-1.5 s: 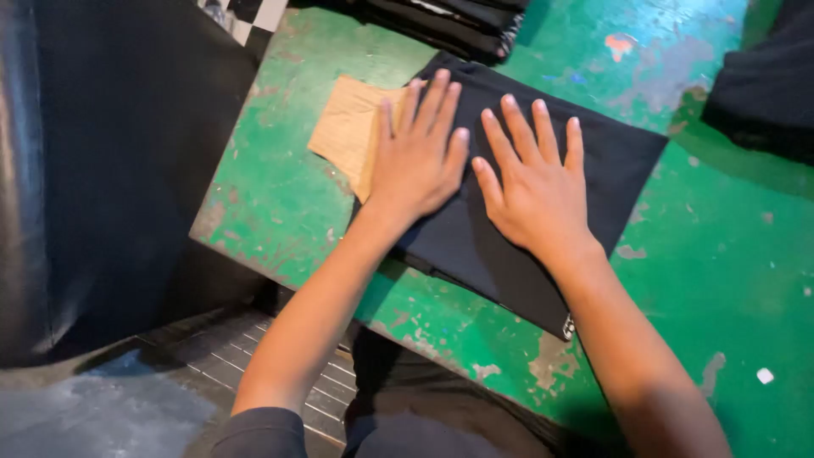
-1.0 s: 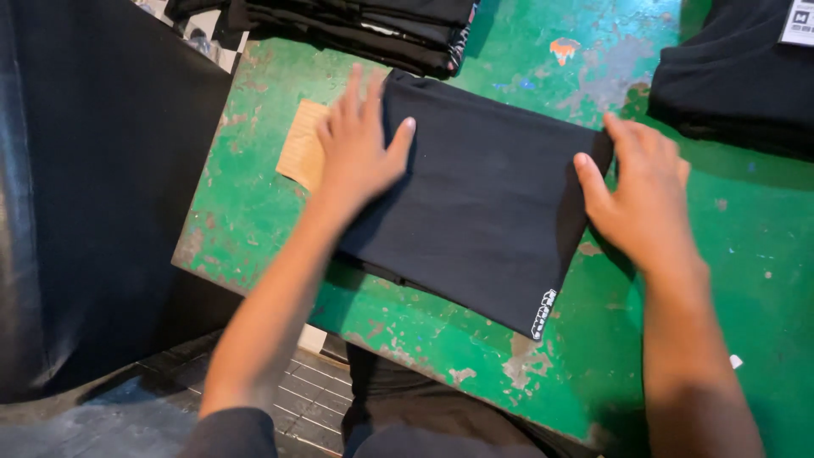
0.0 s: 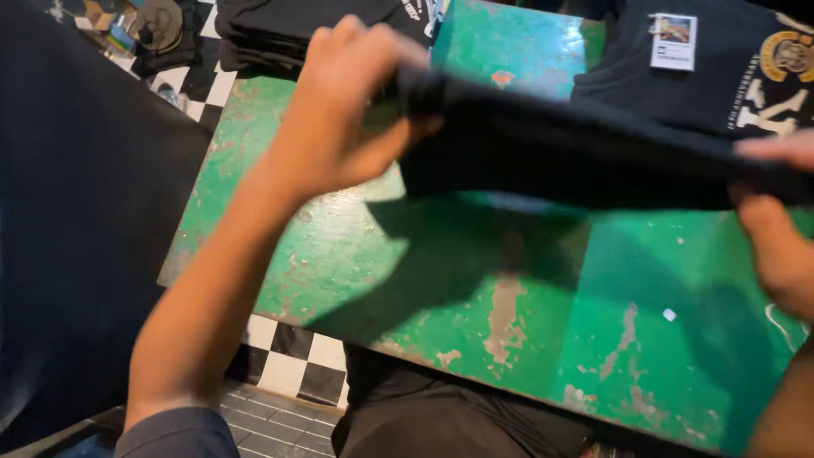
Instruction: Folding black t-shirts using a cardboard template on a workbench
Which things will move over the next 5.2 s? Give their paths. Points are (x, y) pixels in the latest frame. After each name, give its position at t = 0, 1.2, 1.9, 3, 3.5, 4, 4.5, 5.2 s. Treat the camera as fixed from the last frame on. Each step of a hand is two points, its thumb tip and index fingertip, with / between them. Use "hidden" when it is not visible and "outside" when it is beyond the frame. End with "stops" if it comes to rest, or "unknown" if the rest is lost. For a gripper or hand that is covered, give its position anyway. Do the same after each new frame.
black t-shirt with white face print: (591, 146) (506, 244) (533, 286) (530, 291) (532, 272) (519, 275) (514, 272) (445, 282)
cardboard folding template: hidden (374, 204) (415, 229) (416, 221) (424, 203) (413, 211) (421, 183) (503, 173)
left hand: (428, 115)/(419, 79) (385, 254)/(377, 226) (496, 142)/(491, 154) (495, 159)/(494, 161) (399, 213)/(387, 227) (423, 307)/(398, 315) (398, 279)/(398, 258) (402, 173)/(409, 150)
right hand: (744, 182)/(745, 154) (601, 179)/(602, 158) (655, 250)/(643, 245) (658, 254)/(654, 249) (584, 231)/(585, 212) (571, 185)/(565, 176) (564, 197)/(560, 185) (522, 315)/(552, 271)

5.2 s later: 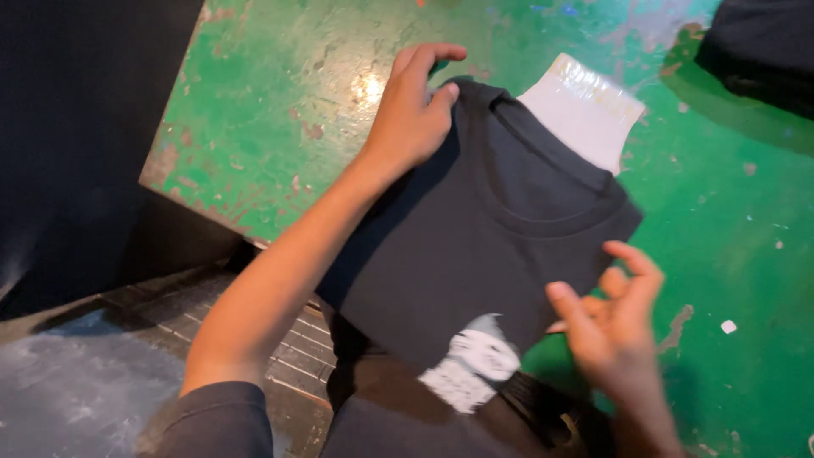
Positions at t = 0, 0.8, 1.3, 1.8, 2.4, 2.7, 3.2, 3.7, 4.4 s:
black t-shirt with white face print: (473, 235) (438, 222) (443, 224) (450, 221) (458, 213) (466, 212) (466, 218) (456, 213) (480, 214)
cardboard folding template: (582, 112) (579, 124) (590, 120) (600, 113) (611, 99) (619, 82) (610, 95) (611, 84) (678, 79)
left hand: (449, 89)/(464, 58) (448, 74)/(449, 51) (450, 72)/(453, 47) (462, 67)/(464, 57) (464, 79)/(461, 52) (465, 79)/(462, 48) (541, 137)/(513, 112) (578, 259)/(565, 266) (489, 74)/(483, 40)
right hand: (556, 290)/(606, 247) (604, 245)/(626, 227) (630, 133)/(644, 125) (603, 162)/(595, 143) (648, 125)/(649, 109) (668, 97)/(674, 82) (630, 182)/(627, 171) (650, 157)/(651, 148) (735, 149)/(760, 124)

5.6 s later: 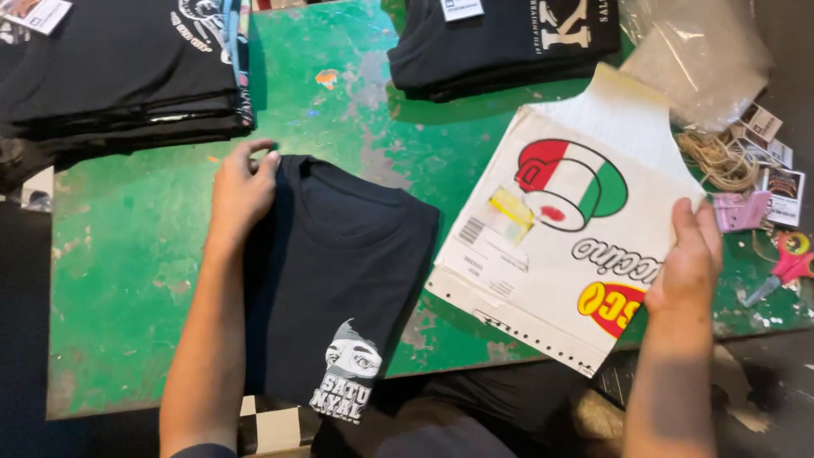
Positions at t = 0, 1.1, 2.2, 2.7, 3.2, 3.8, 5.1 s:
black t-shirt with white face print: (333, 280) (333, 280) (329, 303) (397, 299) (464, 211) (458, 223) (527, 2)
cardboard folding template: (560, 223) (367, 77) (338, 102) stops
left hand: (273, 157)/(268, 142) (252, 257)/(233, 240) (239, 263)/(227, 240) (312, 323)/(321, 251) (389, 284)/(393, 261) (367, 151)/(341, 140) unknown
right hand: (683, 200)/(682, 181) outside (370, 258)/(396, 229) (455, 284)/(480, 254) (459, 132)/(440, 73) (537, 177)/(561, 167) outside

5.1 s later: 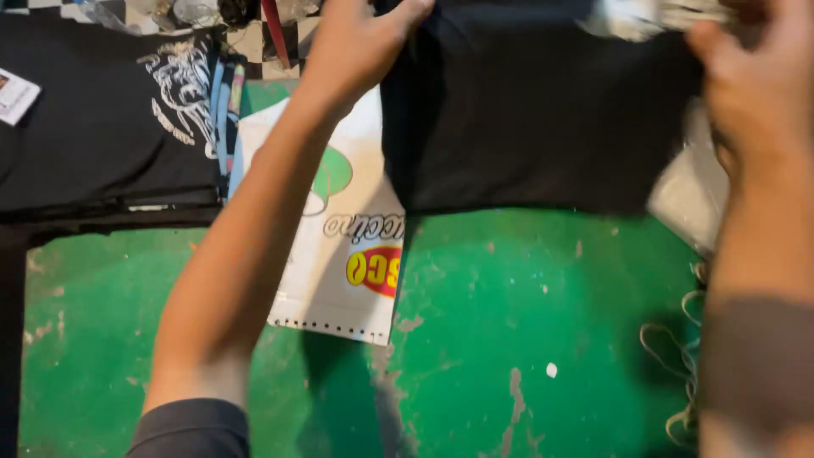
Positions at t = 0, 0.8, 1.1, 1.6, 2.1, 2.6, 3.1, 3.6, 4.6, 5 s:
black t-shirt with white face print: (541, 102) (537, 91) (515, 91) stops
cardboard folding template: (341, 216) (341, 216) (341, 216) (328, 226) (223, 357) (127, 408) (112, 409) (122, 401) stops
right hand: (692, 48)/(722, 16) (659, 53)/(675, 46) (599, 126)/(614, 101) (374, 291)/(378, 254) (300, 412)/(292, 379) (195, 362)/(173, 339) (196, 329)/(165, 307) (222, 301)/(218, 281) (219, 307)/(215, 272) (222, 313)/(220, 280)

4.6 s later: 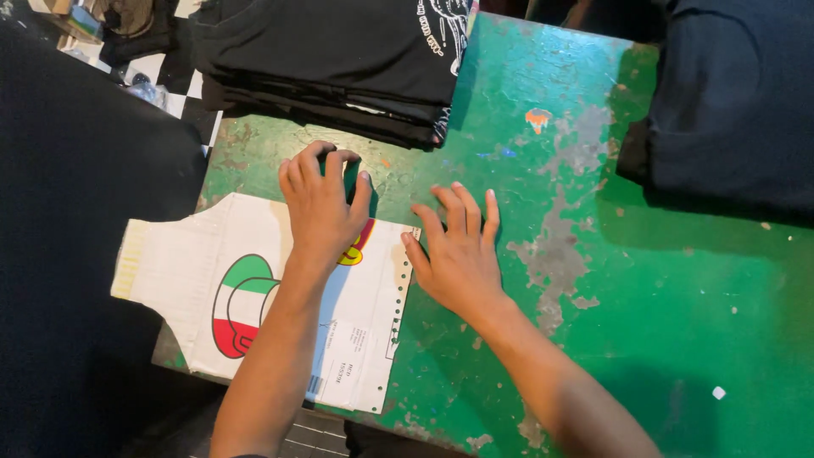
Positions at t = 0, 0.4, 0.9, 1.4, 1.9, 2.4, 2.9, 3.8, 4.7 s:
left hand: (364, 175)/(345, 151) (375, 179)/(351, 144) (438, 173)/(434, 165) (435, 180)/(430, 151) (434, 181)/(434, 163) (429, 186)/(435, 170) (430, 183)/(438, 153) (430, 182)/(441, 171) (433, 184)/(438, 163)
right hand: (404, 237)/(416, 201) (410, 244)/(434, 211) (439, 236)/(455, 198) (447, 220)/(460, 204) (444, 219)/(469, 181) (444, 221)/(467, 193) (445, 222)/(465, 197) (449, 225)/(482, 181) (445, 225)/(466, 186)

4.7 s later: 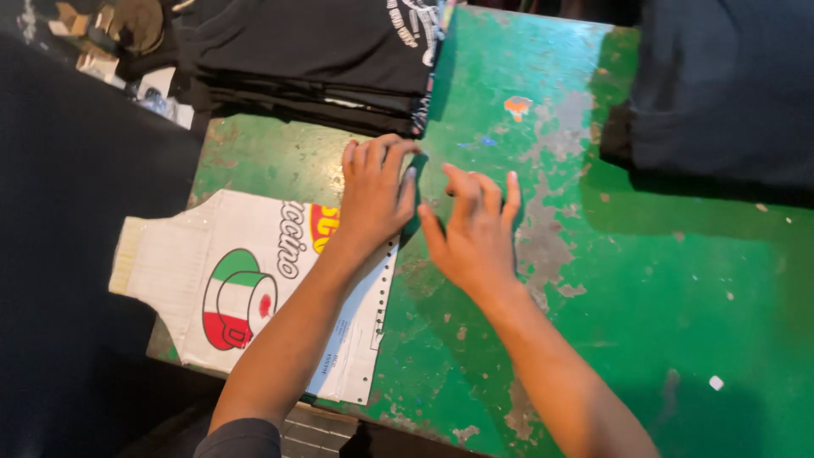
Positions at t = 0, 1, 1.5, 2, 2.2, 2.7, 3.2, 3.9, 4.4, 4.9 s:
black t-shirt with white line art and hang tag: (312, 32) (312, 32) (312, 32) (312, 32) (312, 32) (312, 32) (312, 32) (312, 32) (312, 32) (331, 68)
left hand: (412, 175)/(415, 154) (396, 177)/(400, 153) (399, 176)/(406, 151) (399, 169)/(403, 143) (402, 171)/(405, 151) (406, 171)/(394, 135) (373, 177)/(399, 172) (370, 174)/(396, 168) (375, 159)/(397, 152) (278, 95)/(314, 106)
right hand: (423, 214)/(440, 173) (412, 218)/(417, 187) (408, 218)/(424, 186) (413, 220)/(418, 199) (412, 220)/(416, 174) (411, 224)/(419, 206) (410, 229)/(392, 216) (405, 231)/(400, 217) (404, 75)/(419, 106) (450, 142)/(456, 167)

